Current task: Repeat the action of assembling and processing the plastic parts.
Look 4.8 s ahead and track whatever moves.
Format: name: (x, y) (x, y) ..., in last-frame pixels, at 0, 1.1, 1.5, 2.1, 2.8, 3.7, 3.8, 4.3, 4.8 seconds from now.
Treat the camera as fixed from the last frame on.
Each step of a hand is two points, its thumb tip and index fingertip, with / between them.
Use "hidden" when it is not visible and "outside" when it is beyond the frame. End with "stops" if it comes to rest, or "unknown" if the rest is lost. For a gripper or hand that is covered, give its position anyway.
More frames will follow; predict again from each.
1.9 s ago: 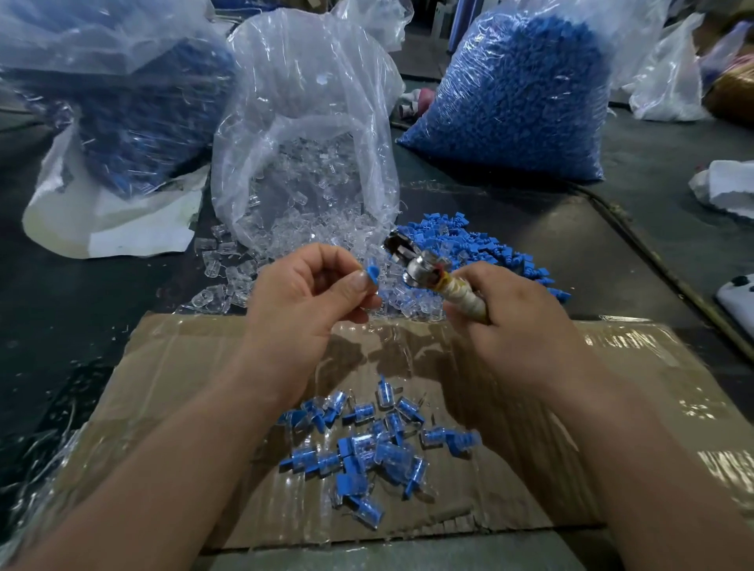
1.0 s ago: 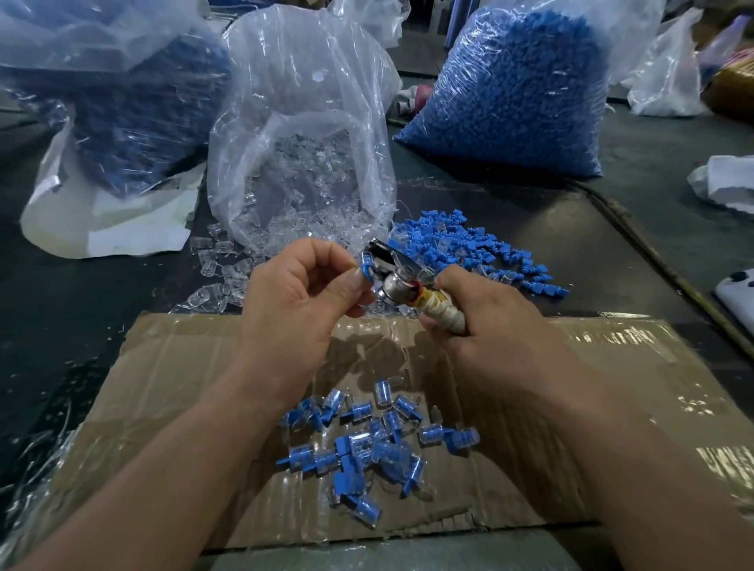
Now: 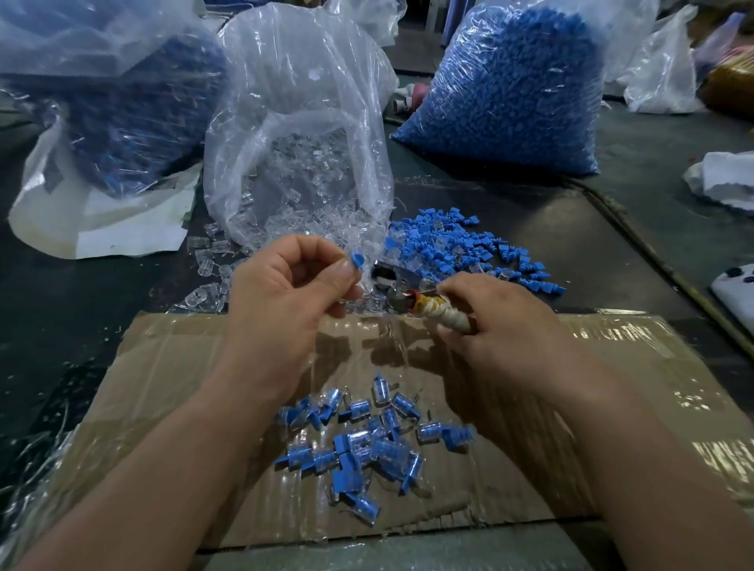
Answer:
pliers with taped yellow handle: (424, 305) (438, 345) (411, 348) stops
assembled blue and clear plastic piece: (356, 261) (414, 437) stops
clear plastic housing: hidden hidden (350, 281) (356, 297) (382, 303) (380, 305) (381, 305) (383, 309) (388, 313)
small blue plastic insert: hidden hidden hidden (449, 297) (403, 299) (385, 302) (386, 300) (389, 308) (394, 313)
left hand: (356, 271)/(354, 265) (345, 298)/(334, 273) (361, 286)/(355, 294) (380, 305)/(370, 303) (381, 312)/(378, 302) (381, 311)/(384, 298) (385, 310)/(384, 298) (386, 321)/(391, 307) (391, 327)/(395, 314)
right hand: (430, 325)/(426, 305) (420, 373)/(417, 310) (476, 266)/(481, 268) (442, 292)/(445, 287) (388, 309)/(409, 306) (381, 307)/(375, 287) (386, 305)/(374, 283) (380, 320)/(377, 279) (384, 322)/(383, 293)

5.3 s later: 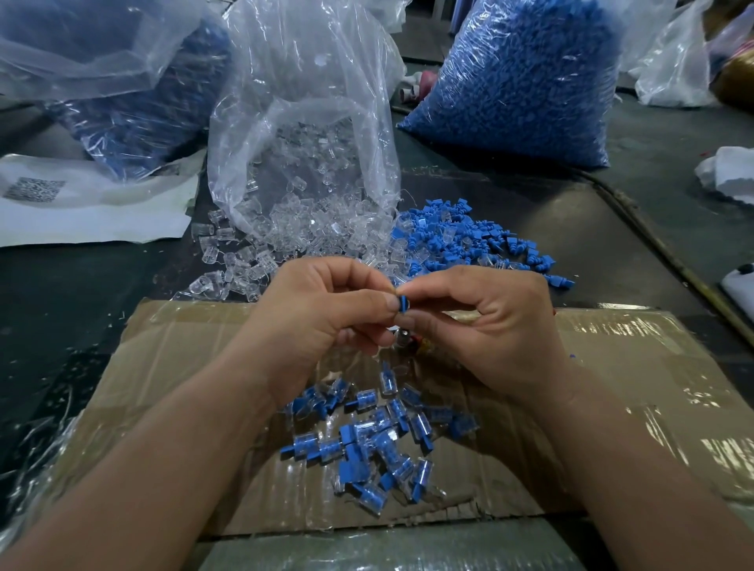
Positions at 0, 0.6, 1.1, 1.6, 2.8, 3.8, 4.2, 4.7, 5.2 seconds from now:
pliers with taped yellow handle: (419, 343) (419, 343) (448, 340) (437, 313) (432, 287) (426, 330) (449, 341) (443, 343) (443, 343)
clear plastic housing: (397, 304) (397, 307) (383, 291) (375, 281) (366, 262) (395, 291) (394, 340) (393, 404) (393, 404)
small blue plastic insert: (403, 304) (403, 307) (386, 283) (378, 275) (366, 255) (398, 283) (397, 342) (395, 421) (395, 421)
clear plastic housing: hidden hidden hidden hidden hidden hidden hidden (320, 285) (363, 287)
left hand: (401, 319)/(402, 304) (400, 318)/(404, 305) (377, 302)/(381, 292) (373, 290)/(373, 279) (365, 264)/(366, 257) (389, 292)/(399, 282) (449, 378)/(439, 374) (333, 282)/(324, 266) (372, 290)/(354, 296)
right hand: (392, 313)/(389, 280) (393, 312)/(387, 283) (468, 376)/(450, 301) (460, 327)/(451, 319) (420, 308)/(440, 306) (421, 360)/(427, 323) (421, 377)/(417, 303) (474, 255)/(481, 267) (479, 255)/(482, 265)

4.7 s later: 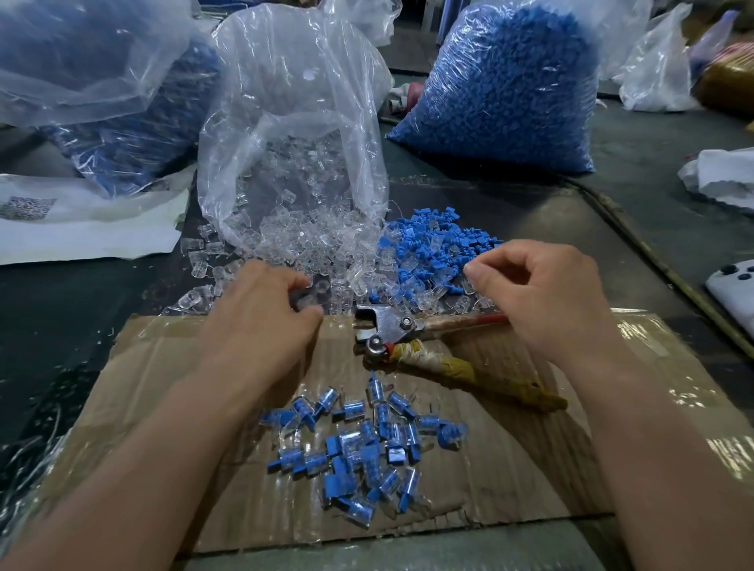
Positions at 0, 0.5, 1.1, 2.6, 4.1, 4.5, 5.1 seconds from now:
pliers with taped yellow handle: (429, 351) (429, 351) (429, 351) (429, 351) (429, 351) (429, 351) (419, 338)
clear plastic housing: (309, 297) (349, 298) (366, 300) (386, 309) (377, 319) (373, 310) (363, 296)
small blue plastic insert: hidden hidden (449, 297) (399, 311) (388, 319) (379, 305) (368, 289)
left hand: (321, 294)/(313, 277) (358, 301)/(340, 307) (366, 314)/(367, 295) (397, 320)/(390, 305) (387, 331)/(386, 321) (374, 313)/(377, 309) (362, 305)/(363, 295)
right hand: (458, 264)/(464, 275) (464, 264)/(467, 273) (448, 294)/(443, 288) (372, 327)/(374, 298) (373, 329)/(369, 294) (395, 326)/(401, 288) (427, 349)/(425, 323)

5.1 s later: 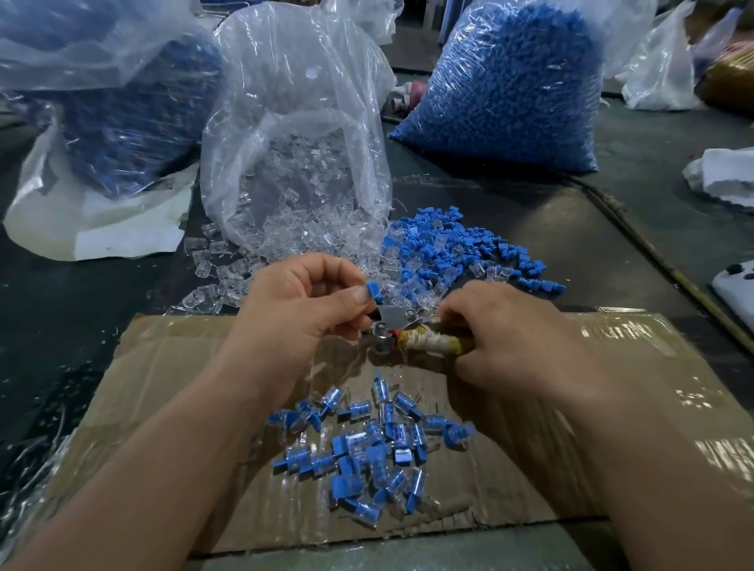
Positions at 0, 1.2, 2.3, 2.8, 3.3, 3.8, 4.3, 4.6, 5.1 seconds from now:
pliers with taped yellow handle: (424, 338) (418, 295) (417, 327) (419, 333) (418, 334) (432, 341) stops
clear plastic housing: (370, 295) (351, 270) (353, 280) (367, 377) stops
small blue plastic insert: (373, 288) (355, 263) (357, 270) (363, 313) (369, 357) stops
clear plastic housing: hidden hidden (288, 378) (288, 378) (288, 378) (288, 378) (316, 331) (332, 304) (360, 290)
left hand: (368, 305)/(369, 294) (352, 276)/(354, 269) (354, 278)/(357, 270) (404, 343)/(405, 351) (353, 288)/(356, 300) (344, 314)/(339, 312) (307, 389)/(340, 342) (336, 319)/(345, 299) (365, 307)/(368, 287)
right hand: (433, 349)/(430, 323) (413, 312)/(420, 298) (409, 339)/(415, 319) (406, 344)/(411, 303) (404, 341)/(411, 306) (437, 287)/(443, 297) (435, 289)/(442, 299) (444, 282)/(445, 291) (419, 284)/(419, 284)

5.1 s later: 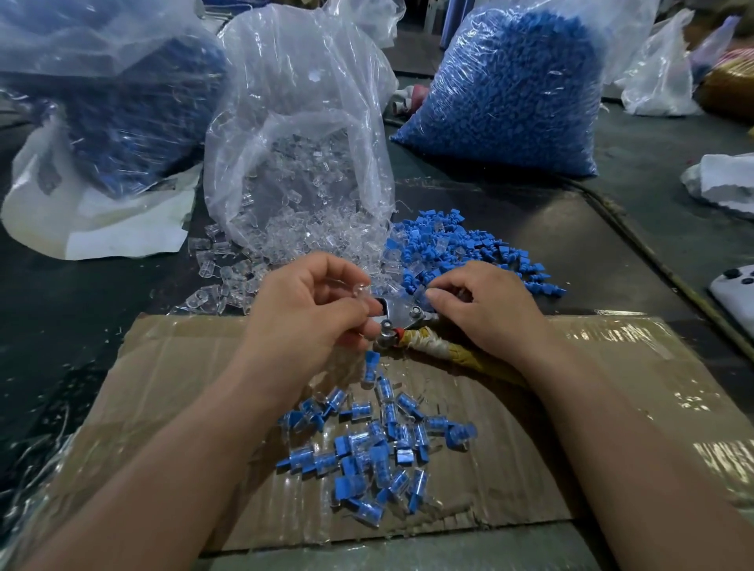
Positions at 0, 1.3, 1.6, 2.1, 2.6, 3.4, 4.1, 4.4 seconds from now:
clear plastic housing: (364, 292) (382, 294) (383, 297) (377, 289) (381, 296) (381, 306) stops
small blue plastic insert: hidden hidden (442, 292) (444, 266) (392, 295) (389, 307) stops
left hand: (368, 308)/(371, 289) (388, 306)/(392, 281) (388, 320)/(391, 286) (389, 309)/(393, 278) (389, 308)/(387, 296) (385, 317)/(384, 305) (391, 318)/(397, 306) (391, 320)/(395, 307)
right hand: (421, 286)/(421, 286) (444, 288)/(431, 286) (445, 281)/(430, 276) (441, 270)/(441, 249) (392, 298)/(398, 285) (374, 326)/(371, 287) (384, 317)/(379, 280) (381, 316)/(379, 271)

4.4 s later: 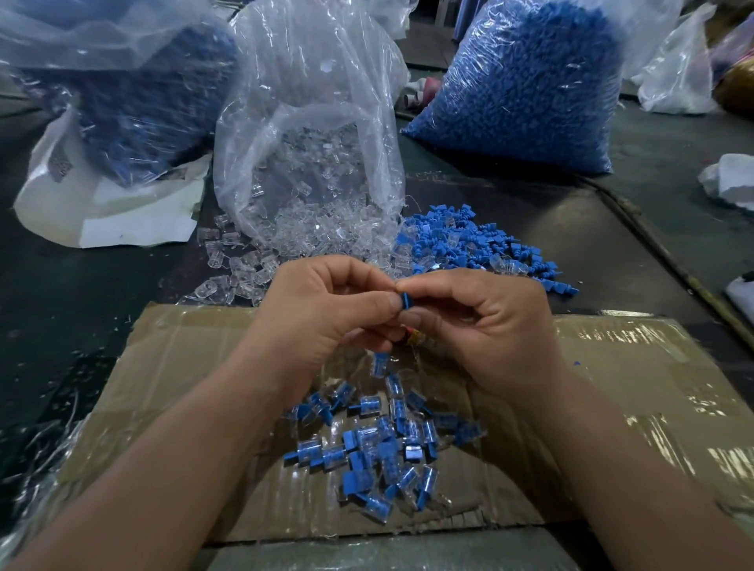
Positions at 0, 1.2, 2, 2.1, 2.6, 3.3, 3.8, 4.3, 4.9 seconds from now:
pliers with taped yellow handle: (415, 337) (415, 337) (437, 330) (436, 328) (457, 272) (433, 289) (429, 294) (425, 293) (435, 337)
clear plastic housing: (399, 301) (401, 307) (387, 289) (384, 289) (362, 267) (370, 269) (364, 267) (362, 268) (402, 315)
small blue plastic insert: (406, 300) (408, 307) (389, 282) (387, 281) (364, 260) (371, 263) (365, 262) (363, 262) (408, 314)
left hand: (404, 315)/(409, 302) (405, 319)/(410, 307) (381, 297)/(382, 288) (380, 298)/(379, 287) (363, 272)/(363, 264) (365, 273)/(368, 266) (361, 269)/(365, 265) (357, 272)/(363, 267) (403, 323)/(412, 312)
right hand: (394, 311)/(393, 265) (396, 312)/(389, 281) (444, 366)/(441, 319) (449, 344)/(445, 319) (463, 290)/(457, 285) (433, 313)/(426, 288) (424, 318)/(432, 306) (423, 318)/(418, 296) (431, 382)/(423, 302)

